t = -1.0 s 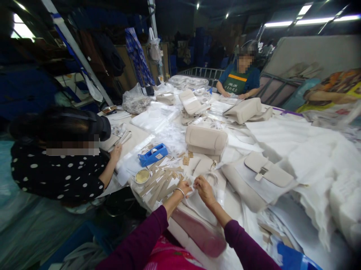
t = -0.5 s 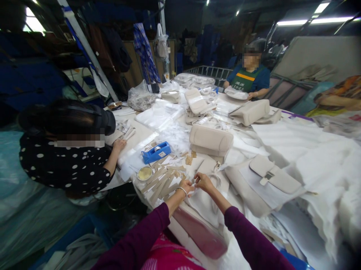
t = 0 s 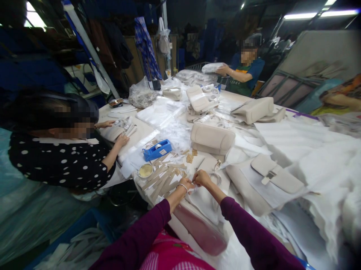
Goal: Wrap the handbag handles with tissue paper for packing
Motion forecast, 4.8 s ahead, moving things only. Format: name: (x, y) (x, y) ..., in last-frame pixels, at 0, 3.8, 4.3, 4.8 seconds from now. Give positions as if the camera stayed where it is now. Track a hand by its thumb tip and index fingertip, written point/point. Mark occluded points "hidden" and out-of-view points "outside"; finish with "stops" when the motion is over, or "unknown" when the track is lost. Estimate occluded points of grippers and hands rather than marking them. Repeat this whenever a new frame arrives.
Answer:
white tissue handle wrap: (192, 182) (197, 181) (201, 184) (201, 185)
left hand: (197, 177)/(197, 181) (196, 188)/(194, 177) unknown
right hand: (196, 184)/(193, 182) (198, 187)/(199, 189) (199, 191)/(199, 192) unknown

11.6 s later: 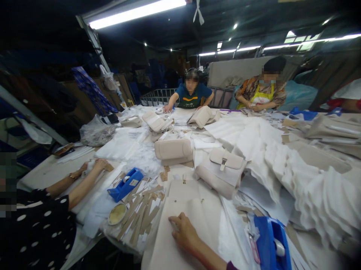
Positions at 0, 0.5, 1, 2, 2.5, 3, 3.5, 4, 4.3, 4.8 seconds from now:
beige handbag with open flap: (185, 229) (184, 225) (182, 221) (182, 224) (183, 225) (183, 225) (181, 219) (184, 196) (182, 222) (186, 221)

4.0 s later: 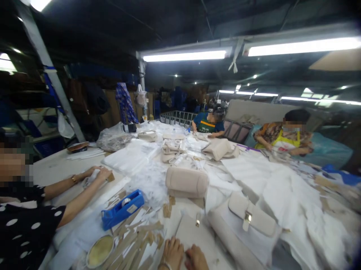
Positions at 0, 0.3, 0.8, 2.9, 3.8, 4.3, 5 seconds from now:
beige handbag with open flap: (193, 251) outside outside outside outside stops
left hand: (179, 256)/(184, 248) (183, 253)/(185, 249) outside/(199, 266) outside/(200, 266) outside/(202, 269) unknown
right hand: (194, 263)/(186, 253) outside/(196, 262) outside/(199, 260) outside outside outside (192, 269)/(189, 253)

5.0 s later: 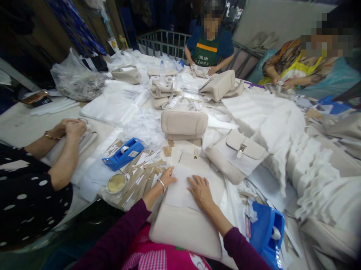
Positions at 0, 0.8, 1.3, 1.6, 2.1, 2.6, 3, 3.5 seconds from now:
white tissue paper sheet: (185, 188) (188, 193) stops
left hand: (178, 179)/(177, 166) (187, 183)/(187, 180) (190, 186)/(185, 177) (190, 186)/(185, 176) (192, 184)/(185, 177) (192, 184)/(185, 176) (186, 175)/(183, 177) (177, 175)/(182, 174)
right hand: (191, 187)/(188, 178) (192, 186)/(193, 178) (194, 185)/(200, 180) (195, 185)/(201, 180) (196, 184)/(201, 180) (198, 184)/(201, 179) (204, 179)/(203, 183) (206, 183)/(201, 182)

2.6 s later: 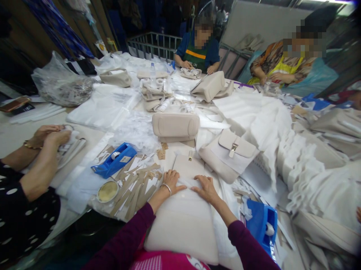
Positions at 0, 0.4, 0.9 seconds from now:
left hand: (186, 187)/(179, 179) (180, 178)/(178, 180) (171, 178)/(177, 177)
right hand: (192, 187)/(195, 182) (198, 181)/(198, 184) (200, 185)/(196, 184)

